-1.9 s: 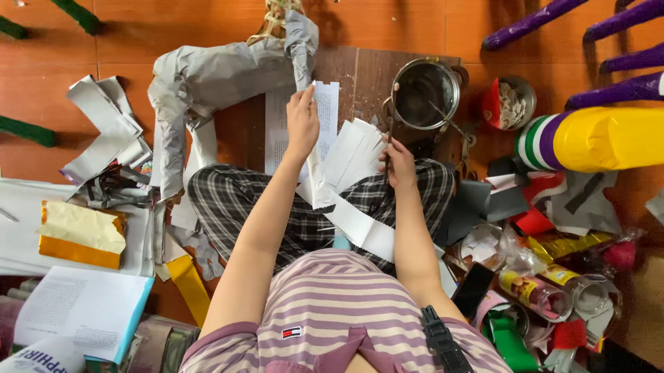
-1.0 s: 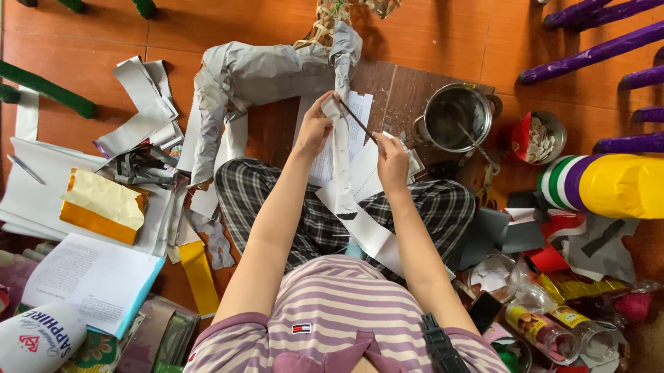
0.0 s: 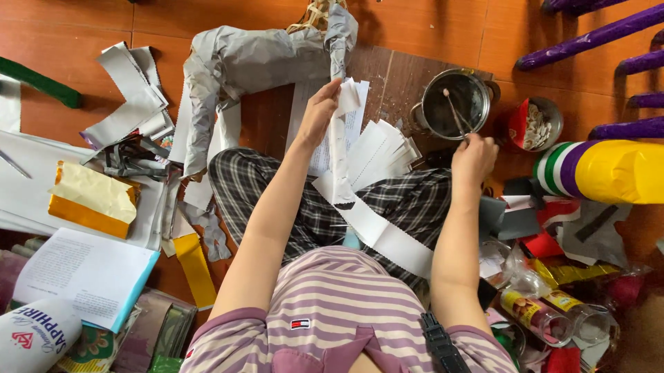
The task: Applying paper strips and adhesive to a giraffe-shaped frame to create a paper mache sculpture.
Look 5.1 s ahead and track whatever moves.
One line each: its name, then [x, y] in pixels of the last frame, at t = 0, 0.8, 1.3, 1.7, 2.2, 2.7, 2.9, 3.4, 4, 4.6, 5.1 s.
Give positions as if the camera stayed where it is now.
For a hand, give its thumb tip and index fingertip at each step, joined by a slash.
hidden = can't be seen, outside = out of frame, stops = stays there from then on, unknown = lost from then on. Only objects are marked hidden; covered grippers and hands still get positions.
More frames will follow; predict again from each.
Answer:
paper mache giraffe frame: [270, 60] [262, 54] [269, 48] [273, 54] [303, 31] [312, 44] [301, 56] [314, 77] [329, 53] [343, 48] [343, 48]
glue stick applicator: [456, 114] [479, 139] stops
long dark gray paper strip: [496, 216] [496, 216] [496, 216] [496, 216] [496, 216] [496, 216] [496, 216] [496, 216] [496, 216] [496, 216] [503, 228]
long white serrated paper strip: [386, 236] [386, 236] [386, 236] [386, 236] [386, 236] [415, 254] [415, 270] [404, 290] [403, 261] [390, 265] [390, 265]
left hand: [336, 110]/[338, 80] [358, 136]/[327, 113] [357, 128]/[323, 105] [261, 135]/[222, 115] [243, 120]/[245, 112] [304, 173]/[291, 157] [288, 181]/[279, 160] [260, 157]/[258, 146] [277, 140]/[283, 140] [296, 174]/[310, 177] [315, 183]/[319, 180]
right hand: [465, 144]/[468, 140] [352, 85]/[349, 97] [332, 95]/[330, 99] [360, 107]/[349, 109] [432, 166]/[399, 156] [335, 194]/[343, 191] [340, 209]/[342, 206] [336, 218]/[349, 223] [345, 210]/[350, 211] [494, 242]/[489, 245] [501, 248]/[500, 252]

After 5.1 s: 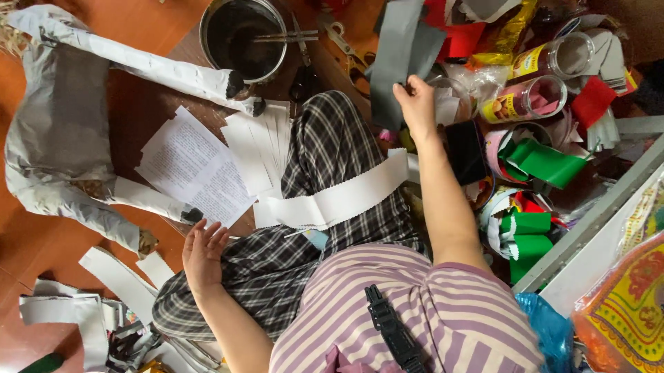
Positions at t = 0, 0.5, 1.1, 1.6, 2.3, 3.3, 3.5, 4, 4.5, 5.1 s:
long dark gray paper strip: [396, 62] [340, 143] [302, 190] [290, 200] [306, 180] [332, 189] [338, 180] [394, 103] [408, 77] [410, 38]
short dark gray paper piece: hidden hidden hidden hidden hidden hidden [292, 187] [271, 190] [252, 186] [245, 176]
left hand: [196, 230]/[202, 222] [293, 216]/[276, 181] [259, 210]/[251, 201] [217, 226]/[230, 232] [301, 200]/[275, 164] [299, 180]/[298, 175] [308, 188]/[297, 166] [268, 187]/[263, 200] [247, 192]/[250, 188] [248, 186]/[247, 181]
right hand: [397, 87]/[400, 91] [287, 205]/[274, 193] [314, 211]/[301, 171] [300, 181]/[296, 168] [283, 190]/[279, 185] [306, 178]/[293, 156] [320, 170]/[304, 149] [386, 85]/[401, 48] [422, 58]/[457, 28] [442, 27]/[451, 26]

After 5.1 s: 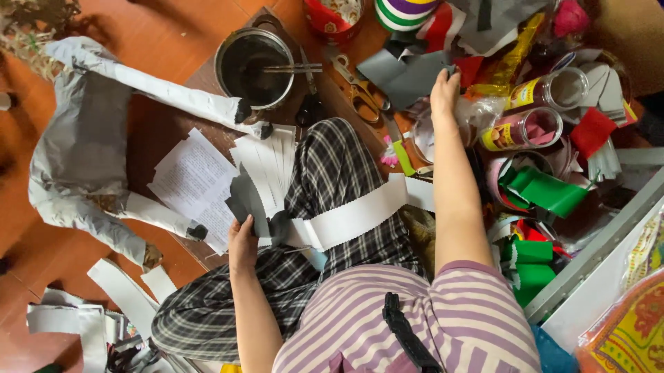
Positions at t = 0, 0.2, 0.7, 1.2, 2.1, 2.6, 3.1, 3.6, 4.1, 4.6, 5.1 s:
long dark gray paper strip: [410, 78] [405, 77] [384, 90] stops
short dark gray paper piece: [249, 202] [238, 211] [186, 226] [173, 270] [244, 264] [239, 270] [209, 305] [224, 256] [204, 259] [175, 262] [171, 267]
left hand: [251, 211]/[251, 207] [243, 220]/[237, 211] [197, 245]/[183, 228] [167, 294]/[135, 285] [229, 259]/[226, 255] [225, 279]/[221, 275] [223, 296]/[212, 280] [215, 257]/[216, 250] [192, 262]/[186, 259] [153, 271]/[157, 265] [148, 273]/[155, 266]
right hand: [440, 69]/[449, 67] [434, 70]/[464, 54] [368, 81]/[367, 68] [203, 261]/[200, 256] [209, 264]/[214, 266] [234, 254]/[224, 255] [217, 250]/[223, 247] [219, 234]/[218, 229] [203, 254]/[198, 227] [179, 255]/[161, 228] [168, 262]/[144, 241]

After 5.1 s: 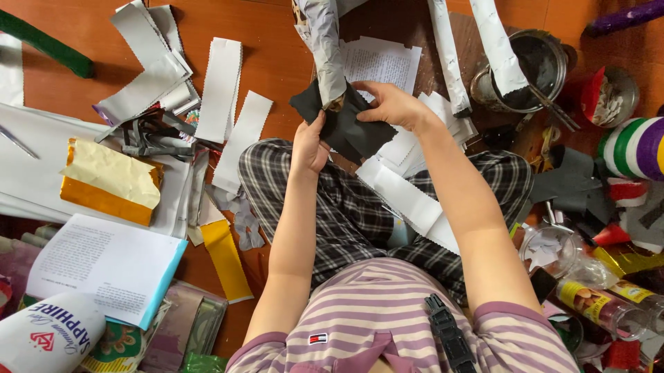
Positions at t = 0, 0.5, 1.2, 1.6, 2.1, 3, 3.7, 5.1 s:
paper mache giraffe frame: [327, 21] [327, 21] [327, 21] [327, 21] [327, 21] outside [319, 8] [321, 11]
short dark gray paper piece: [340, 121] [332, 108] [311, 98] [313, 94] [312, 89] [335, 99] [349, 102] [335, 98]
left hand: [324, 106]/[328, 107] [312, 100]/[316, 94] [290, 96]/[318, 97] [326, 104]/[324, 100] [312, 96]/[325, 98] [345, 69]/[320, 62] [356, 76]/[312, 55] [341, 66]/[333, 61]
right hand: [351, 117]/[347, 81] [384, 98]/[364, 78] [337, 109]/[338, 109] [333, 88]/[338, 91] [333, 77]/[341, 85] [333, 88]/[339, 89] [342, 119]/[351, 114] [337, 83]/[345, 85]

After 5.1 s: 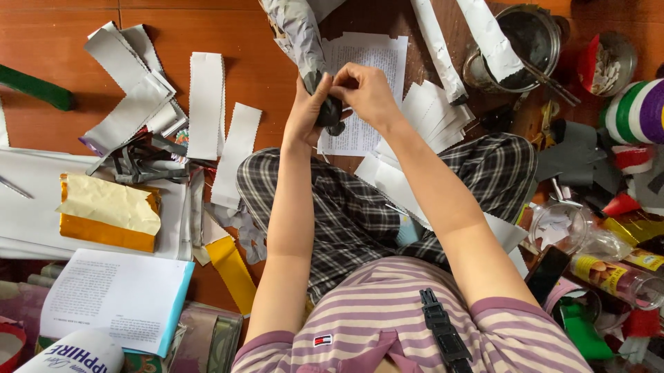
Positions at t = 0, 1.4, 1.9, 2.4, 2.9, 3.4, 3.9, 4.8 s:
paper mache giraffe frame: [301, 21] outside outside outside outside outside outside outside
short dark gray paper piece: [326, 106] [300, 115] [305, 112] [313, 113] [319, 117] [312, 135] [319, 134] [331, 133]
long white paper strip: hidden [434, 126] [518, 101] [540, 123] [446, 21] [400, 168] [329, 132] [330, 104]
left hand: [329, 74]/[319, 66] [310, 91]/[301, 92] [303, 82]/[300, 85] [308, 77]/[307, 89] [316, 85]/[318, 90] [287, 75]/[302, 89] [281, 116]/[296, 122] [309, 106]/[306, 118]
right hand: [326, 90]/[335, 91] [454, 129]/[450, 104] [515, 48]/[519, 46] [492, 57]/[485, 40] [440, 30]/[445, 3] [314, 116]/[302, 95] [310, 127]/[290, 111] [340, 102]/[351, 121]

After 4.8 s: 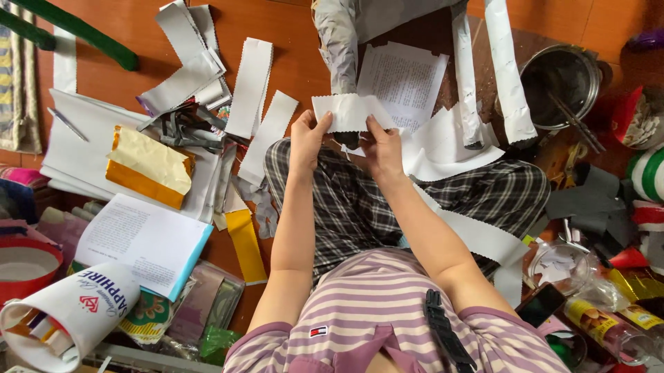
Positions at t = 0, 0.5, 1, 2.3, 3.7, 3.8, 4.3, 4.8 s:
paper mache giraffe frame: [384, 16] [384, 16] [384, 16] [403, 2] [395, 1] [393, 2] outside outside
long white paper strip: [353, 112] [361, 109] [366, 106] [330, 111] [320, 119] [315, 114] [394, 14] [397, 90]
left hand: [334, 110]/[330, 120] [331, 116]/[327, 118] [339, 115]/[328, 103] [348, 121]/[317, 99] [329, 132]/[309, 127] [326, 121]/[300, 123] [410, 93]/[410, 55] [373, 109]/[334, 84]
right hand: [361, 113]/[368, 131] [364, 113]/[368, 121] [361, 104]/[368, 126] [334, 99]/[335, 103] [331, 106]/[331, 108] [329, 106]/[329, 108] [349, 108]/[364, 94] [365, 123]/[368, 120]

